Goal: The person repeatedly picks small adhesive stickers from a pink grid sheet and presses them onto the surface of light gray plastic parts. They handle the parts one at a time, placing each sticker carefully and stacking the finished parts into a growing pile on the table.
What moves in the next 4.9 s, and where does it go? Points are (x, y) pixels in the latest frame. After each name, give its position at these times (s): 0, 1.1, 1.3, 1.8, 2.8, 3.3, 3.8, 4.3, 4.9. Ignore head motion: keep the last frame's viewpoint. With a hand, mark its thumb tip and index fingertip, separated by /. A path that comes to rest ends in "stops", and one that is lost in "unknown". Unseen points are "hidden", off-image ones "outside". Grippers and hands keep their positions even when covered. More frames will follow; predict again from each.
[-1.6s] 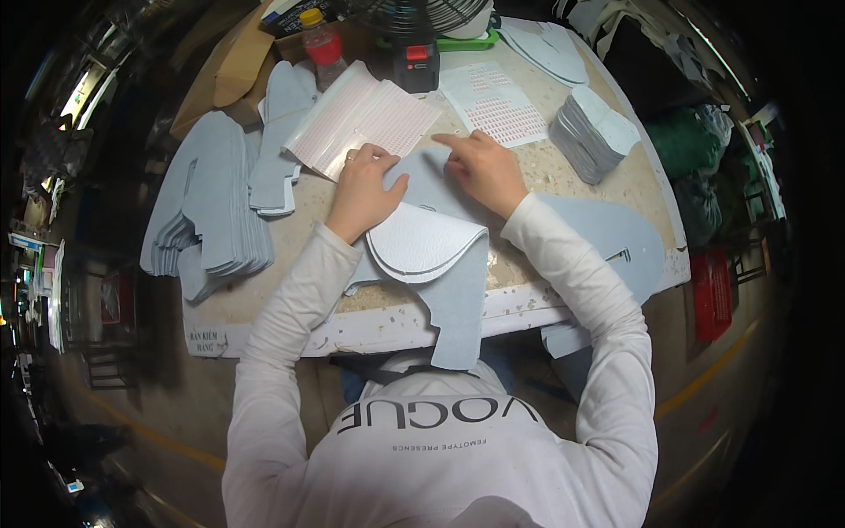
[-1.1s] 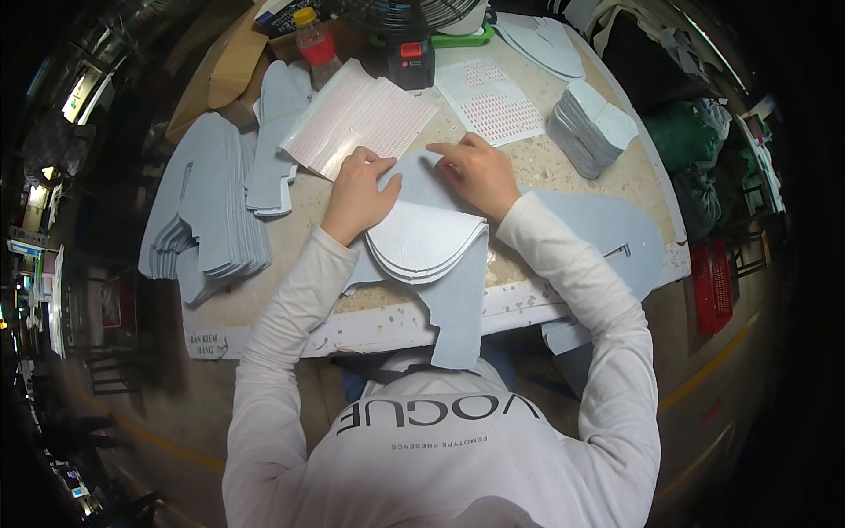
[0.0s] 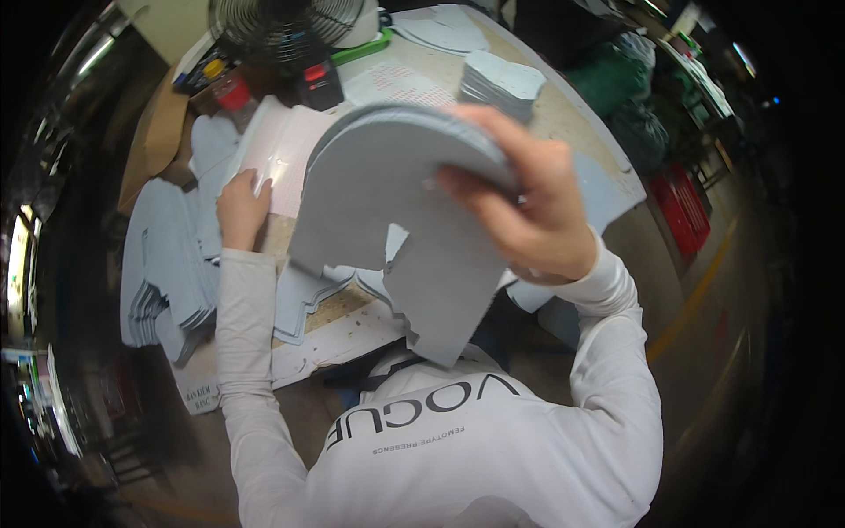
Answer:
pink grid sticker sheet: (284, 158) (341, 202) (355, 223) (367, 226) (369, 231) (376, 232) (381, 210) (348, 214) (324, 210)
bunch of gray cut pieces: (403, 211) (545, 177) stops
left hand: (266, 182)/(254, 173) (314, 203)/(314, 199) (318, 215)/(315, 205) (333, 218)/(340, 199) (333, 226)/(337, 205) (339, 231)/(340, 214) (337, 229)/(334, 216) (292, 227)/(288, 222) (264, 221)/(266, 222)
right hand: (457, 175)/(441, 125) (367, 110)/(356, 100) (351, 162)/(339, 155) (350, 197)/(345, 183) (349, 201)/(352, 195) (350, 204)/(352, 199) (384, 128)/(386, 127) (419, 120)/(422, 119) (416, 130)/(419, 123)

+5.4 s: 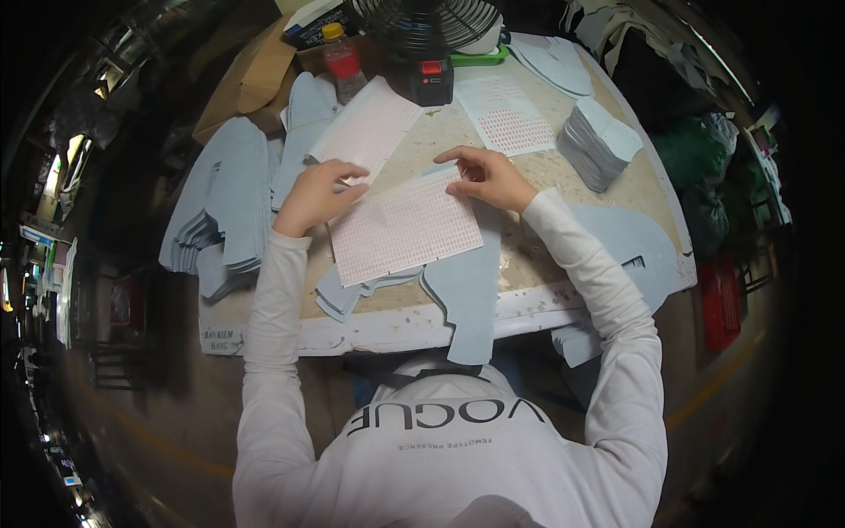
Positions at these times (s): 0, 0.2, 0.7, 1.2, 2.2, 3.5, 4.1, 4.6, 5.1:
pink grid sticker sheet: (405, 227) (404, 228) (409, 231) (407, 232) (411, 239) (433, 198) (372, 136) (372, 151) (372, 151)
bunch of gray cut pieces: (462, 275) (462, 275) (462, 275) (462, 275) (462, 275) (462, 275) (440, 227) (439, 228) (447, 227)
narrow sticker strip: hidden hidden hidden hidden hidden (483, 152) (466, 179) (490, 151) (488, 145)
left hand: (368, 187)/(365, 177) (423, 185)/(423, 169) (428, 183)/(424, 184) (429, 183)/(425, 187) (434, 193)/(432, 194) (405, 178)/(400, 168) (411, 164)/(408, 143) (436, 181)/(433, 180) (430, 182)/(427, 178)
right hand: (450, 190)/(440, 165) (447, 185)/(441, 166) (459, 172)/(459, 162) (457, 179)/(458, 167) (453, 188)/(437, 141) (482, 158)/(486, 103) (463, 184)/(466, 179) (482, 161)/(484, 156) (483, 157)/(476, 137)

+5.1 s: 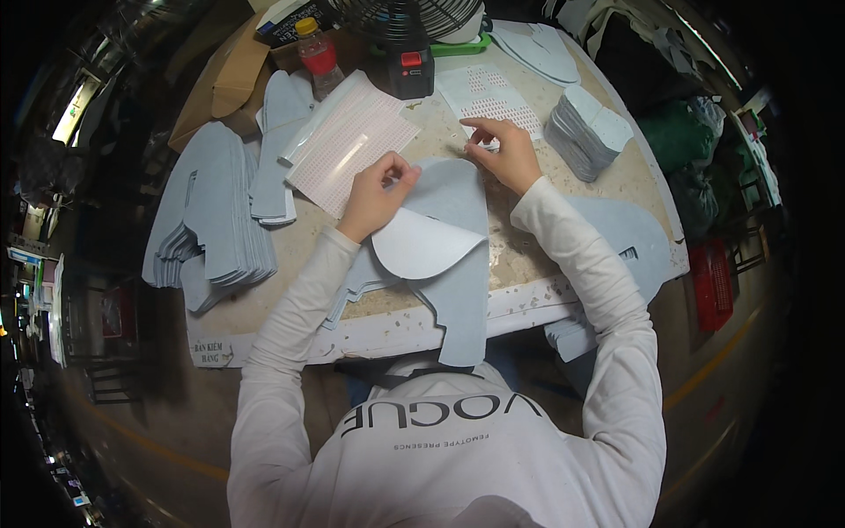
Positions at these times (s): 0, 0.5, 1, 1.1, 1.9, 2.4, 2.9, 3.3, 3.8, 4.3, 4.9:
bunch of gray cut pieces: (203, 185) (203, 185) (203, 185) (203, 185) (203, 185) (203, 185) (203, 185) (209, 183) (185, 183) (186, 184) (222, 307)
narrow sticker strip: (473, 137) (475, 143) (460, 152) (474, 139) hidden hidden (482, 124) (477, 130) (477, 133) (473, 143) (484, 129)
left hand: (414, 179)/(409, 174) (408, 186)/(403, 172) (403, 193)/(403, 162) (407, 190)/(403, 162) (408, 198)/(401, 179) (397, 165)/(409, 192) (207, 127)/(204, 118) (194, 148)/(187, 144) (164, 135)/(162, 116) (157, 139)/(153, 133) (105, 245)/(104, 192)
right hand: (468, 150)/(460, 130) (463, 153)/(452, 121) (459, 160)/(448, 135) (471, 149)/(463, 120) (448, 184)/(425, 152) (445, 184)/(432, 161) (480, 127)/(474, 116) (478, 134)/(470, 124) (473, 137)/(465, 129) (467, 143)/(459, 136) (475, 135)/(464, 119)

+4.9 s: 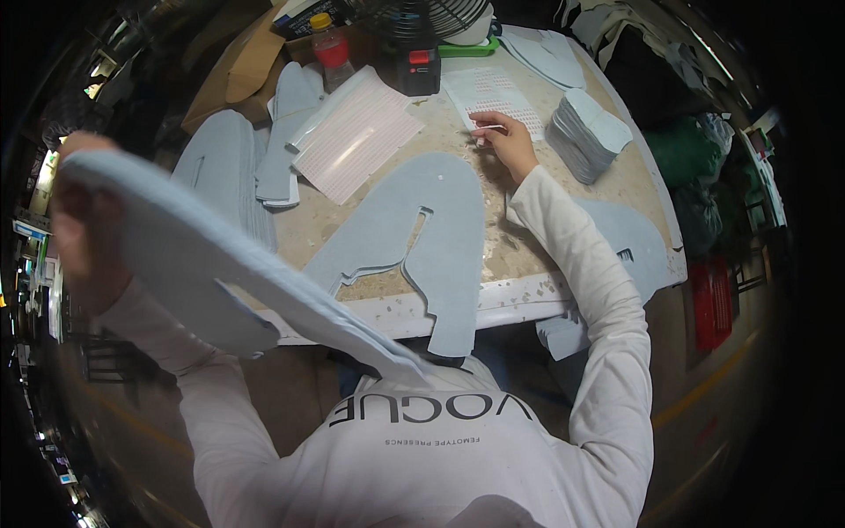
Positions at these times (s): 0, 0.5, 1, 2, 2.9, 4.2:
bunch of gray cut pieces: (218, 257) (419, 219) (424, 220) (422, 222) (608, 257) (604, 255)
thick stack of gray cut pieces: (629, 255) (629, 255) (629, 255) (629, 255) (629, 255) (604, 274)
narrow sticker strip: (487, 128) (454, 140) (463, 147) hidden hidden hidden
left hand: (118, 197)/(122, 152) (431, 162)/(432, 147) (402, 199)/(408, 194) (338, 282)/(334, 226) (534, 263)/(556, 209) (598, 278)/(599, 263)
right hand: (479, 134)/(469, 118) (451, 160)/(441, 127) (454, 158)/(454, 140) (424, 167)/(436, 156) (658, 239)/(654, 236) (668, 231)/(651, 227)

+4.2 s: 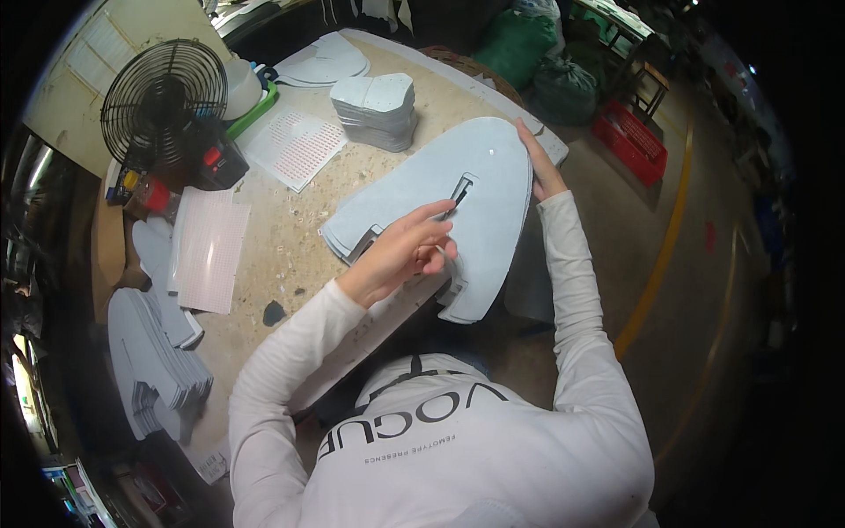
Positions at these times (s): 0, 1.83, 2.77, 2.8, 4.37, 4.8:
thick stack of gray cut pieces: (456, 218) (222, 319) (249, 321) (252, 320) (307, 259) (312, 253)
left hand: (447, 227)/(454, 208) (233, 268)/(304, 252) (229, 292)/(279, 285) (232, 296)/(281, 289) (364, 329)/(361, 315) (414, 329)/(403, 312)
right hand: (512, 126)/(502, 134) (313, 326)/(189, 243) (319, 293)/(173, 217) (309, 294)/(171, 228) (316, 160)/(322, 148) (429, 196)/(382, 210)

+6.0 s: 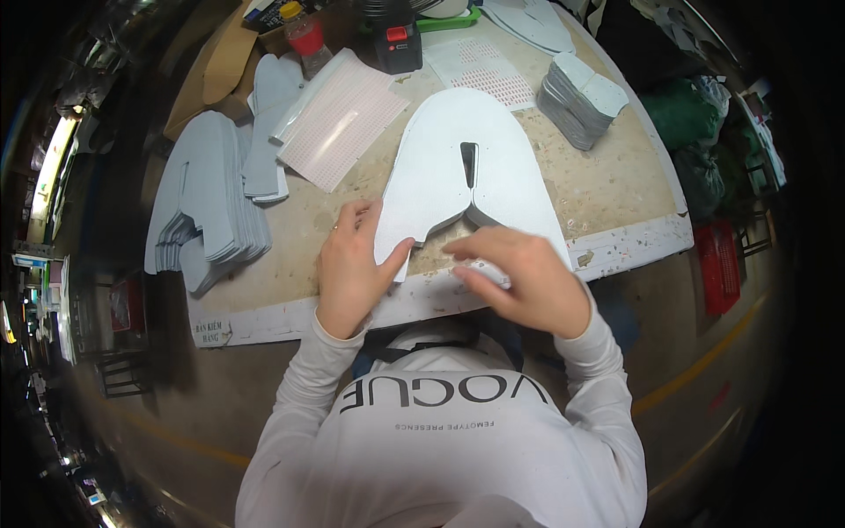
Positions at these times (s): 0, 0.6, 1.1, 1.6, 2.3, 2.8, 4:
thick stack of gray cut pieces: (469, 185) (402, 233) (465, 187) (467, 185) (468, 184) (470, 183) (442, 209)
single gray cut piece: (469, 169) (477, 167) (467, 166) (468, 168) (466, 166) (466, 166) (429, 198)
left hand: (400, 239)/(378, 199) (416, 169)/(394, 127) (385, 227)/(374, 197) (374, 227)/(378, 218) (405, 204)/(416, 211) (411, 231)/(420, 215) (339, 154)/(337, 153)
right hand: (469, 273)/(459, 253) (500, 182)/(466, 105) (531, 186)/(529, 151) (515, 262)/(543, 199) (377, 256)/(414, 272) (425, 68)/(426, 66) (347, 140)/(354, 139)

